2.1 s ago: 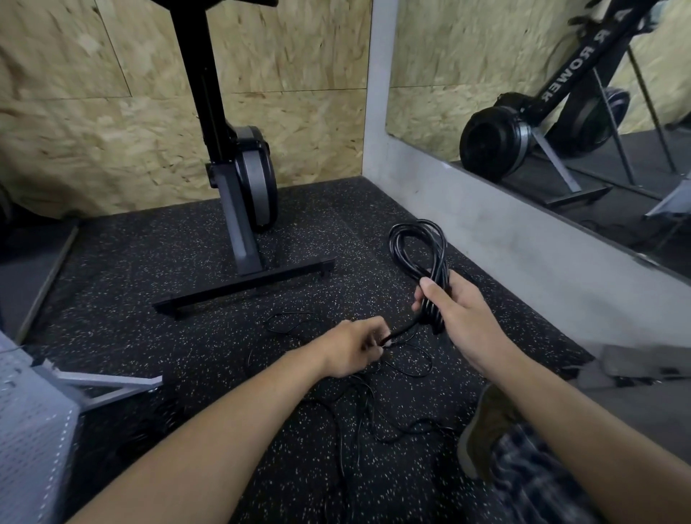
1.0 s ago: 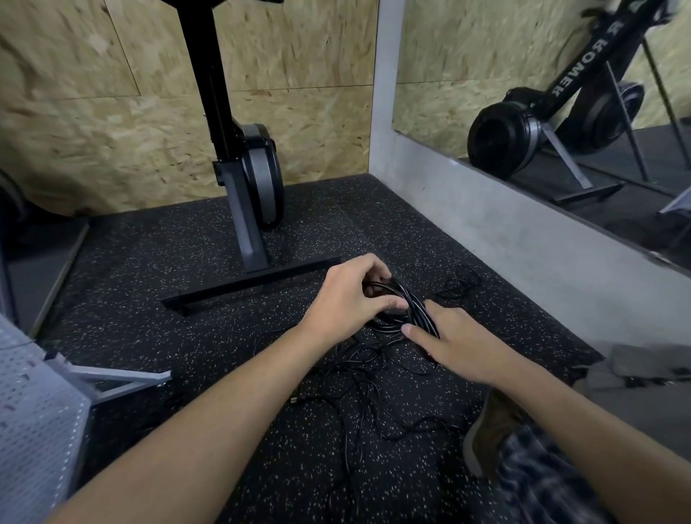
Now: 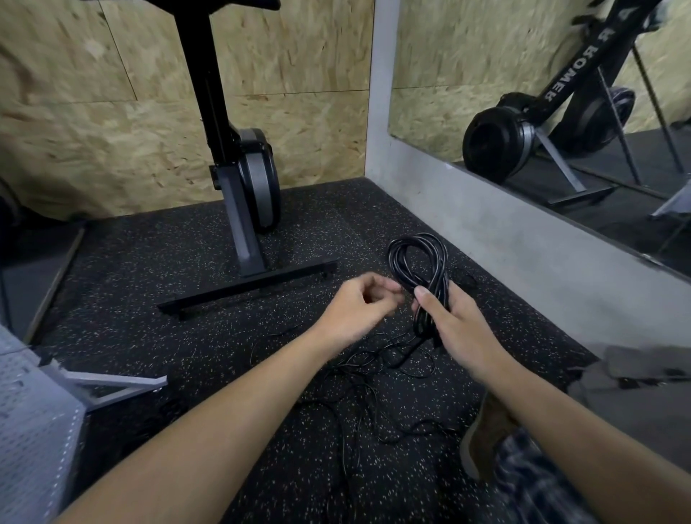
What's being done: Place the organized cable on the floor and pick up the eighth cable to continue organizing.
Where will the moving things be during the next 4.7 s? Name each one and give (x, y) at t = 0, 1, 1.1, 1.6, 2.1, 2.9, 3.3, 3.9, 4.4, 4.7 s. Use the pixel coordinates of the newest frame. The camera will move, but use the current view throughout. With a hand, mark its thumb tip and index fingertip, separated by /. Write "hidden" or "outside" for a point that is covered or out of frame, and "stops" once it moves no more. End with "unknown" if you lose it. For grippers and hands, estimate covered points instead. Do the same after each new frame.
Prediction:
coiled black cable: (422, 281) (426, 284) (416, 292) (401, 305) (416, 291) (413, 268) (432, 255) (415, 303) (399, 322) (408, 315)
left hand: (395, 299)/(400, 292) (394, 327)/(389, 326) (400, 312)/(394, 305) (401, 306)/(379, 287) (375, 301)/(377, 302) (405, 358)/(408, 324) (412, 351)/(413, 356) (404, 320)/(402, 315) (394, 315)/(377, 297) (347, 303)/(367, 310)
right hand: (416, 288)/(412, 303) (424, 300)/(430, 292) (415, 306)/(420, 296) (399, 329)/(412, 326) (410, 306)/(404, 290) (410, 283)/(407, 290) (429, 266)/(429, 275) (405, 309)/(411, 302) (397, 346)/(399, 339) (399, 332)/(406, 335)

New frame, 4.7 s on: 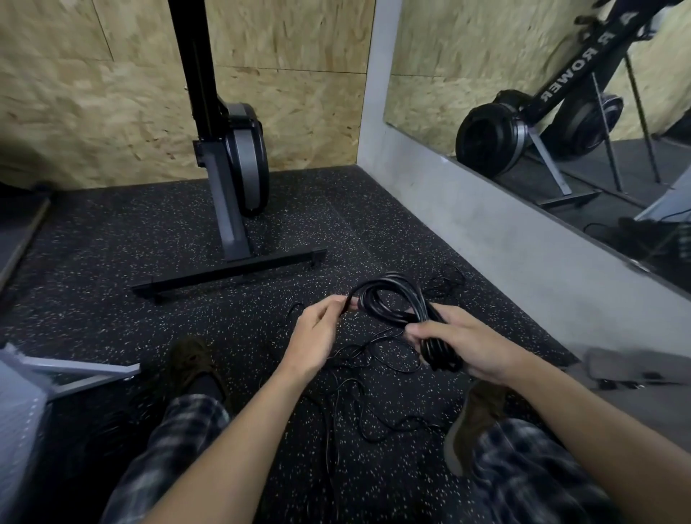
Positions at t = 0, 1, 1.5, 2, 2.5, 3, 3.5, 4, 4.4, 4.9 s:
coiled black cable: (410, 313) (395, 302) (435, 272) (405, 352) (423, 317) (416, 303) (409, 303) (448, 291) (417, 345) (432, 347)
left hand: (345, 297)/(365, 306) (382, 313)/(384, 317) (386, 364)/(381, 376) (407, 332)/(389, 326) (371, 307)/(377, 326) (386, 313)/(383, 310) (380, 312)/(386, 304) (401, 358)/(395, 363) (405, 345)/(396, 335) (392, 326)/(389, 329)
right hand: (402, 332)/(408, 335) (387, 314)/(382, 309) (423, 284)/(421, 278) (392, 369)/(409, 361) (421, 326)/(412, 315) (412, 313)/(403, 310) (403, 306)/(394, 301) (438, 305)/(439, 289) (399, 361)/(415, 356) (435, 366)/(425, 358)

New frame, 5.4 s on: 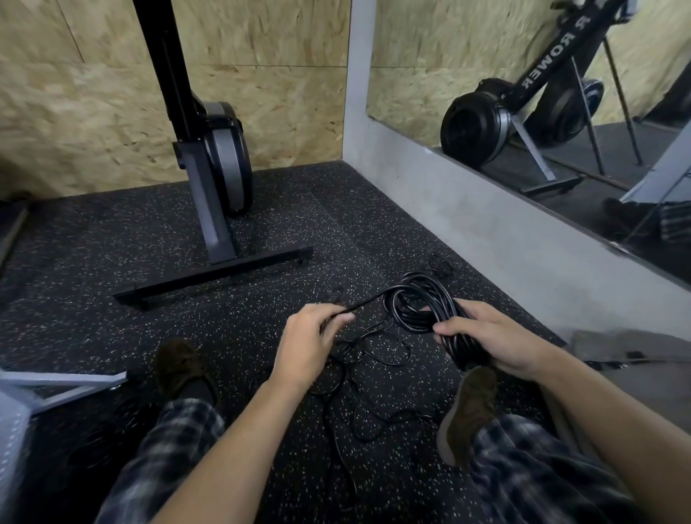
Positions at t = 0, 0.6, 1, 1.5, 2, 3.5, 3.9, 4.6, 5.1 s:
coiled black cable: (432, 313) (408, 308) (413, 301) (399, 316) (437, 289) (423, 358) (425, 334) (413, 296) (414, 292)
left hand: (350, 316)/(348, 308) (361, 305)/(375, 310) (382, 326)/(400, 320) (391, 331)/(385, 341) (383, 342)/(388, 325) (401, 321)/(388, 312) (392, 285)/(389, 291) (363, 276)/(374, 285) (368, 273)/(378, 288)
right hand: (430, 328)/(426, 322) (404, 321)/(399, 318) (407, 310)/(404, 300) (386, 328)/(386, 323) (420, 302)/(420, 285) (419, 380)/(409, 365) (434, 356)/(408, 335) (401, 305)/(397, 286) (403, 300)/(396, 285)

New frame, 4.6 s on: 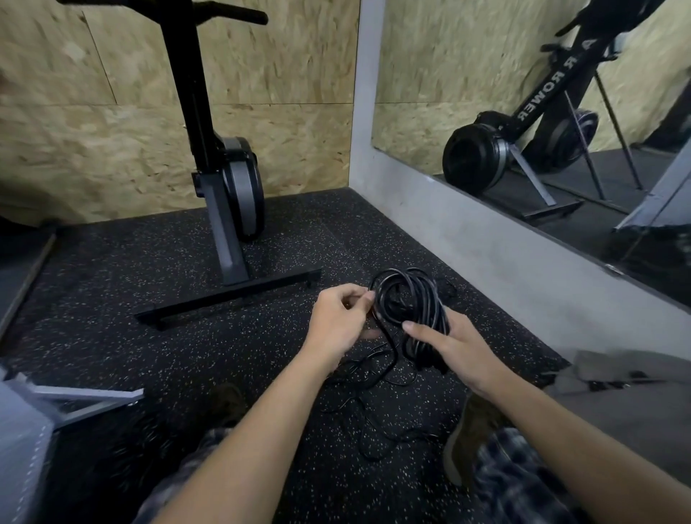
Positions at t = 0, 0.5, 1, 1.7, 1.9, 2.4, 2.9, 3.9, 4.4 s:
coiled black cable: (413, 313) (414, 310) (452, 293) (416, 356) (417, 354) (428, 357) (410, 351) (435, 330) (394, 363)
left hand: (369, 296)/(379, 304) (373, 293)/(383, 307) (406, 356)/(402, 360) (409, 339)/(407, 326) (414, 337)/(405, 319) (383, 295)/(388, 299) (383, 324)/(382, 345) (418, 331)/(406, 334) (403, 321)/(389, 304)
right hand: (403, 322)/(400, 304) (405, 317)/(398, 304) (436, 300)/(440, 291) (398, 370)/(404, 360) (408, 366)/(408, 358) (419, 367)/(415, 362) (418, 376)/(409, 341) (440, 358)/(443, 319) (404, 390)/(399, 319)

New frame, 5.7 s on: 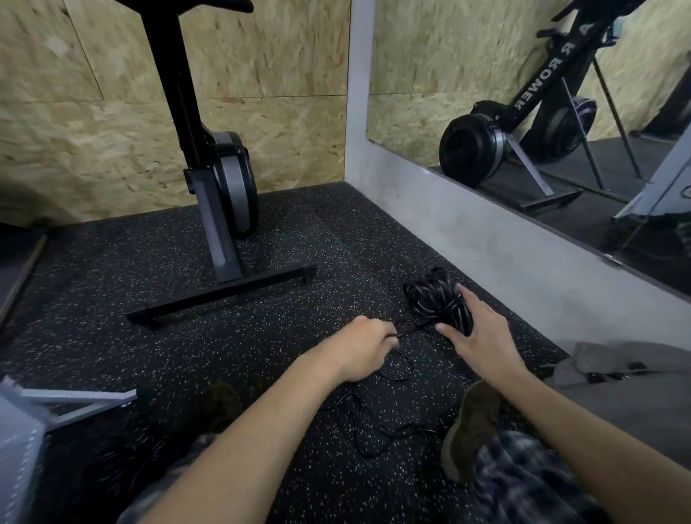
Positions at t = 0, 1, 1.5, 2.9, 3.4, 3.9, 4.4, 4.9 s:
coiled black cable: (438, 303) (383, 357) (381, 359) (418, 303) (418, 302) (409, 304) (411, 302) (409, 312)
left hand: (396, 336)/(396, 346) (386, 311)/(359, 311) (356, 299)/(352, 297) (399, 300)/(406, 313) (405, 294)/(402, 307) (394, 290)/(380, 317) (390, 299)/(389, 304) (391, 300)/(391, 297)
right hand: (435, 325)/(457, 282) (400, 383)/(387, 325) (397, 384)/(382, 329) (413, 316)/(433, 280) (416, 315)/(433, 282) (406, 323)/(423, 283) (406, 318)/(425, 280) (411, 328)/(419, 291)

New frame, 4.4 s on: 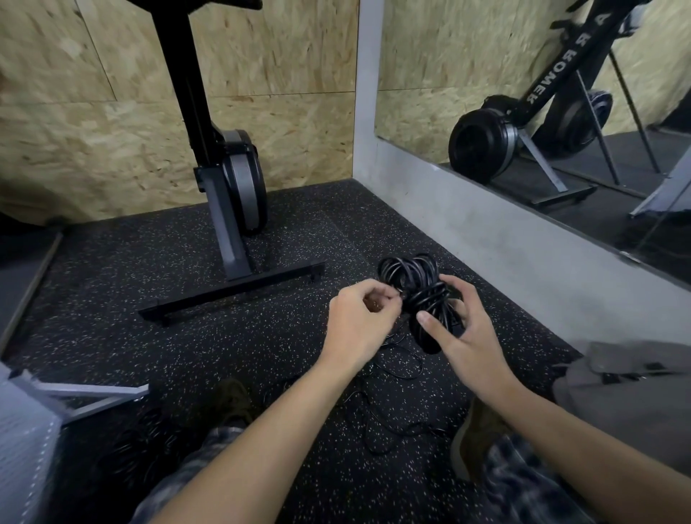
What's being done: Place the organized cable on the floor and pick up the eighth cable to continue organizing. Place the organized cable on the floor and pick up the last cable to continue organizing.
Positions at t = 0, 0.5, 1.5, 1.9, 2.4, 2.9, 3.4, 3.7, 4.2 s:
coiled black cable: (421, 299) (420, 309) (356, 346) (258, 334) (129, 401) (94, 449) (86, 443) (98, 442) (99, 438)
left hand: (400, 296)/(399, 301) (402, 296)/(401, 294) (334, 347)/(341, 320) (229, 341)/(219, 329) (116, 420)/(102, 420) (65, 450)/(68, 474) (87, 462)/(77, 449) (95, 469)/(88, 456) (110, 448)/(94, 430)
right hand: (417, 315)/(436, 277) (421, 325)/(430, 288) (380, 357)/(374, 320) (294, 359)/(308, 283) (224, 390)/(231, 339) (222, 405)/(224, 366) (205, 420)/(203, 380) (183, 432)/(184, 391) (175, 436)/(177, 394)

